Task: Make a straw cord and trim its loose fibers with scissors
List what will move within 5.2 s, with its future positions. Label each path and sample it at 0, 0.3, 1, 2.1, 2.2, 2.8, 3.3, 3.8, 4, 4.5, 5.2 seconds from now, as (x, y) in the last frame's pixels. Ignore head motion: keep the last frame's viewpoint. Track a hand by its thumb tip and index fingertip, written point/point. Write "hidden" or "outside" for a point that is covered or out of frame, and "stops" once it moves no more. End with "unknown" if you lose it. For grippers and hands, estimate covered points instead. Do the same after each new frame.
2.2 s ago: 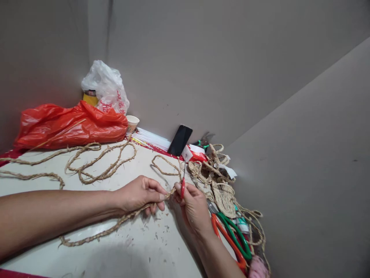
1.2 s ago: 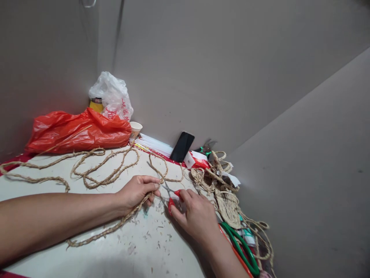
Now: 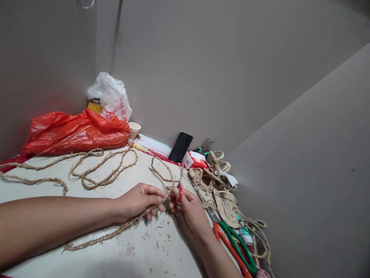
small red-handled scissors: (180, 188) (187, 188) (180, 192) (164, 197) (164, 197) (165, 197) stops
left hand: (168, 198)/(168, 198) (171, 201)/(167, 206) (162, 187)/(159, 183) (159, 188)/(154, 184) (159, 188)/(154, 184) (159, 187)/(156, 185) (159, 188)/(156, 186) (157, 185)/(156, 183) (157, 187)/(155, 184) (156, 189)/(152, 185) (153, 192)/(151, 189)
right hand: (174, 188)/(174, 200) (181, 187)/(184, 198) (180, 197)/(183, 199) (166, 204)/(173, 207) (167, 204)/(173, 208) (168, 204)/(175, 208) (169, 206)/(177, 214) (171, 205)/(177, 216) (170, 205)/(176, 211) (168, 205)/(174, 211) unknown

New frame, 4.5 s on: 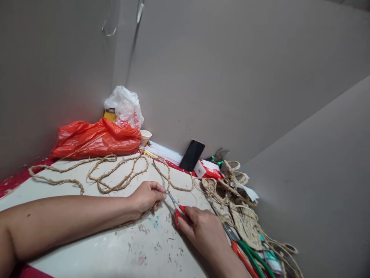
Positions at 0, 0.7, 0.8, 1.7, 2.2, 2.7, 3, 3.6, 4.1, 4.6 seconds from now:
small red-handled scissors: (177, 209) (179, 207) (179, 207) (174, 208) (174, 206) (178, 205) (176, 206) (178, 210) (187, 207) (196, 202)
left hand: (168, 197)/(165, 193) (166, 200)/(163, 197) (166, 200)/(164, 196) (167, 198)/(164, 194) (168, 201)/(164, 198) (172, 190)/(169, 184) (173, 190)/(165, 196) (170, 196)/(166, 198) (168, 193)/(155, 198) (175, 183)/(171, 184)

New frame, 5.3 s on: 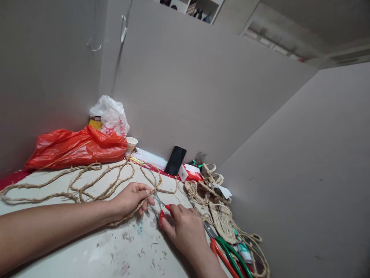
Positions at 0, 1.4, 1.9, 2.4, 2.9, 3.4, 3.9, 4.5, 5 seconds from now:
twisted straw cord: (110, 190) (110, 189) (110, 189) (110, 189) (110, 190) (108, 186) (98, 174) (97, 174) (100, 172)
small red-handled scissors: (162, 208) (162, 207) (164, 207) (161, 208) (177, 193) (155, 200) (146, 191) stops
left hand: (154, 192)/(153, 196) (154, 197)/(153, 194) (153, 195)/(153, 192) (153, 199)/(148, 195) (150, 190)/(144, 189) (145, 180)/(142, 180) (142, 175)/(139, 177) stops
right hand: (166, 216)/(170, 215) (164, 216)/(168, 219) (167, 214)/(172, 226) (164, 214)/(168, 223) (172, 192)/(175, 211) (151, 204)/(158, 218) (147, 197)/(150, 203) (144, 197)/(150, 198) (148, 195)/(150, 203)

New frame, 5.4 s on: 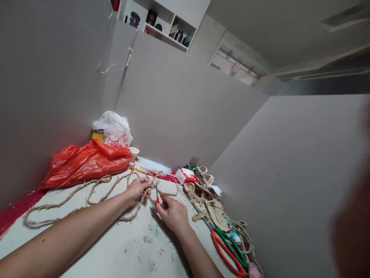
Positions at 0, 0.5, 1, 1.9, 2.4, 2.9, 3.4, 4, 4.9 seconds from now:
twisted straw cord: (113, 187) (113, 187) (114, 189) (122, 184) (129, 196) (130, 197) (131, 196) (124, 184) (125, 184)
small red-handled scissors: (158, 197) (159, 197) (162, 201) (162, 197) (173, 192) (178, 193) (169, 199) (177, 197) (167, 200)
left hand: (154, 183)/(151, 183) (155, 187)/(154, 187) (158, 192)/(156, 190) (159, 192)/(157, 188) (166, 202)/(164, 192) (172, 205)/(167, 204) (171, 197)/(168, 199) (166, 189)/(164, 191) (168, 193)/(167, 192)
right hand: (159, 203)/(162, 207) (160, 203)/(163, 206) (164, 206)/(167, 206) (165, 202)/(166, 207) (170, 191)/(166, 201) (175, 192)/(175, 200) (166, 201)/(166, 210) (173, 199)/(174, 205) (170, 206)/(171, 205)

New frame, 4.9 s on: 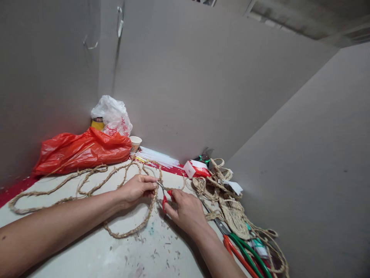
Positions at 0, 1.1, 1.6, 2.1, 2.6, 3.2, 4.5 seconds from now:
left hand: (162, 187)/(163, 185) (158, 185)/(158, 179) (158, 186)/(159, 179) (159, 187)/(159, 179) (158, 182)/(157, 176) (159, 189)/(160, 180) (159, 187)/(158, 179)

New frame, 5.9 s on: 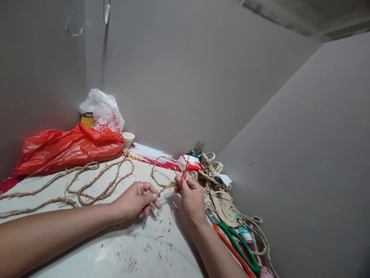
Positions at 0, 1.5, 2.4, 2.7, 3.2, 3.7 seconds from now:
twisted straw cord: (110, 187) (104, 172) stops
small red-handled scissors: (184, 175) (164, 190) stops
left hand: (163, 197)/(158, 200) (148, 185)/(152, 177) (153, 183)/(149, 185) (153, 186)/(154, 183) (151, 185)/(153, 179) (150, 184)/(152, 180)
right hand: (176, 176)/(178, 187) (167, 196)/(173, 202) stops

